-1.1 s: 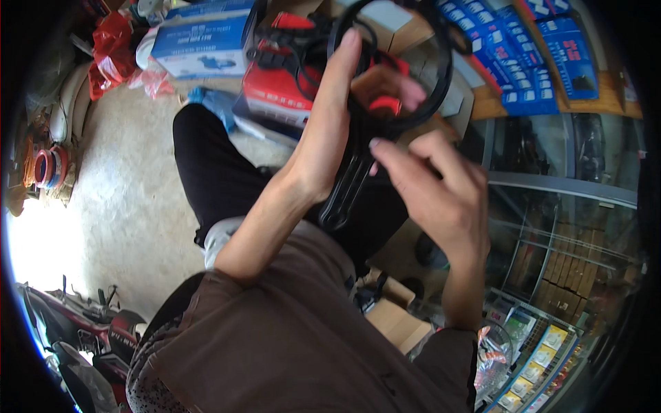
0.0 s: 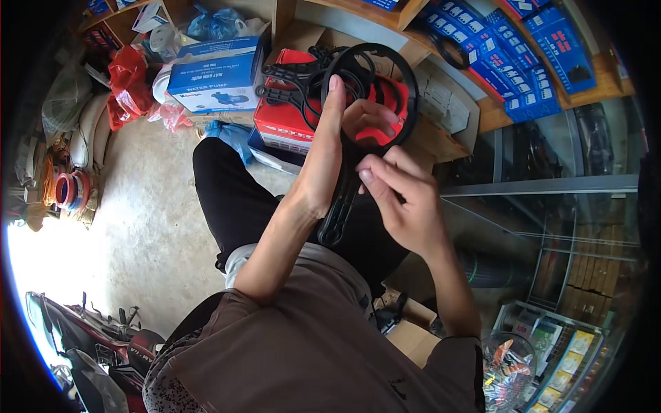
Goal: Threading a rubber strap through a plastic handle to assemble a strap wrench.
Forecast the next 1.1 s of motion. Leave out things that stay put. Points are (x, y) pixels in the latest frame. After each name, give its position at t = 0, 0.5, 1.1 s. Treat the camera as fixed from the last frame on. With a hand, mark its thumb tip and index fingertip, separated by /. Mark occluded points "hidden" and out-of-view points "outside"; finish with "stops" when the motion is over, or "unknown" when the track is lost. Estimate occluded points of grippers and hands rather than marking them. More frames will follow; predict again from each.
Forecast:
black plastic ring wrench: (356, 139) (348, 122) (346, 120)
left hand: (326, 77)/(395, 123) (288, 76)/(381, 95) (277, 83)/(367, 95)
right hand: (366, 175)/(361, 163) (359, 163)/(359, 151) (373, 159)/(374, 148)

